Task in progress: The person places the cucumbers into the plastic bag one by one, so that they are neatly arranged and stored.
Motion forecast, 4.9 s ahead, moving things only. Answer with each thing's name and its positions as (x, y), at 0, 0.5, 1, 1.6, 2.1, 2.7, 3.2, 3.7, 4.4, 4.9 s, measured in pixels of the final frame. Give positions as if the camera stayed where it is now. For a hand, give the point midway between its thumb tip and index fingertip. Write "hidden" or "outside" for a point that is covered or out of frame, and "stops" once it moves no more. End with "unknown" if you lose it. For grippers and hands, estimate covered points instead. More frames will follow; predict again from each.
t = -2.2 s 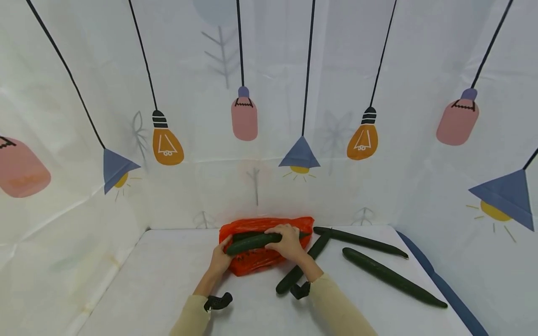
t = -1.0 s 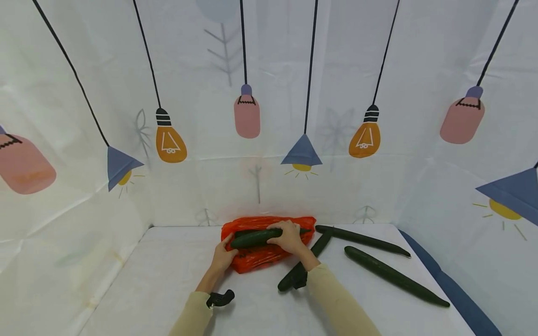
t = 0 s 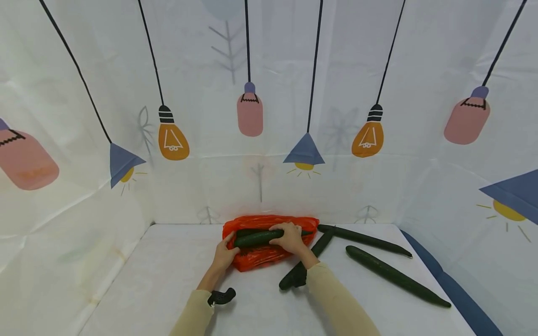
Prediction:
left hand: (236, 243) (235, 243) (235, 244) (233, 244) (233, 244) (234, 244) (233, 244) (232, 242) (233, 234) (234, 231)
right hand: (269, 238) (269, 239) (270, 242) (266, 241) (263, 239) (267, 244) (269, 246) (271, 247) (271, 246) (290, 241)

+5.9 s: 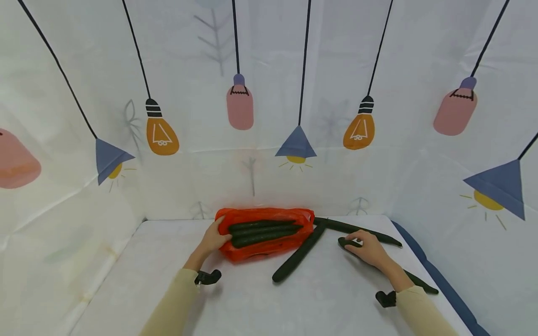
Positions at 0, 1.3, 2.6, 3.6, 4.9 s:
long thick dark green cucumber: (386, 266) (385, 262) (356, 231) (318, 216) (275, 211)
right hand: (348, 246) (369, 259) (343, 231) (304, 218) (262, 215)

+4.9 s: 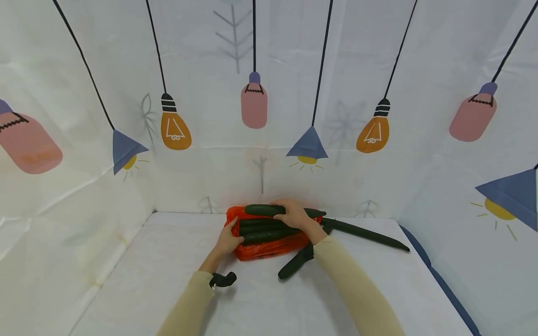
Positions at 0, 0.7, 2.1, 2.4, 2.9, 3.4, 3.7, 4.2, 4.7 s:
long thick dark green cucumber: (284, 211) (270, 215) (274, 221) stops
right hand: (271, 213) (256, 217) (259, 222) (259, 220) (259, 222) (260, 222) (260, 222) (268, 221) (283, 222)

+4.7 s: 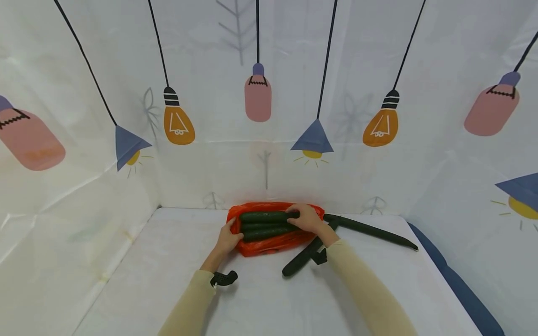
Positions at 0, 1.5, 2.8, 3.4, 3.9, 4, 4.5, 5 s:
slender dark green cucumber: (311, 249) (311, 249) (313, 250) (306, 254) (301, 245) (299, 241) (287, 228) (283, 218)
right hand: (287, 219) (316, 261) (313, 255) (303, 259) (298, 250) (297, 246) (291, 232) (283, 221)

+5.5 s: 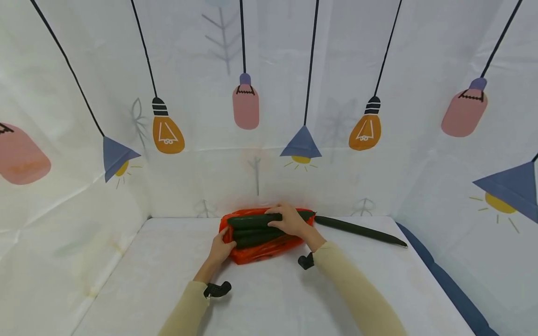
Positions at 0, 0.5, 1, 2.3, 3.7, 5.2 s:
right hand: (267, 222) (262, 224) (263, 229) (266, 232) (270, 230) (350, 224)

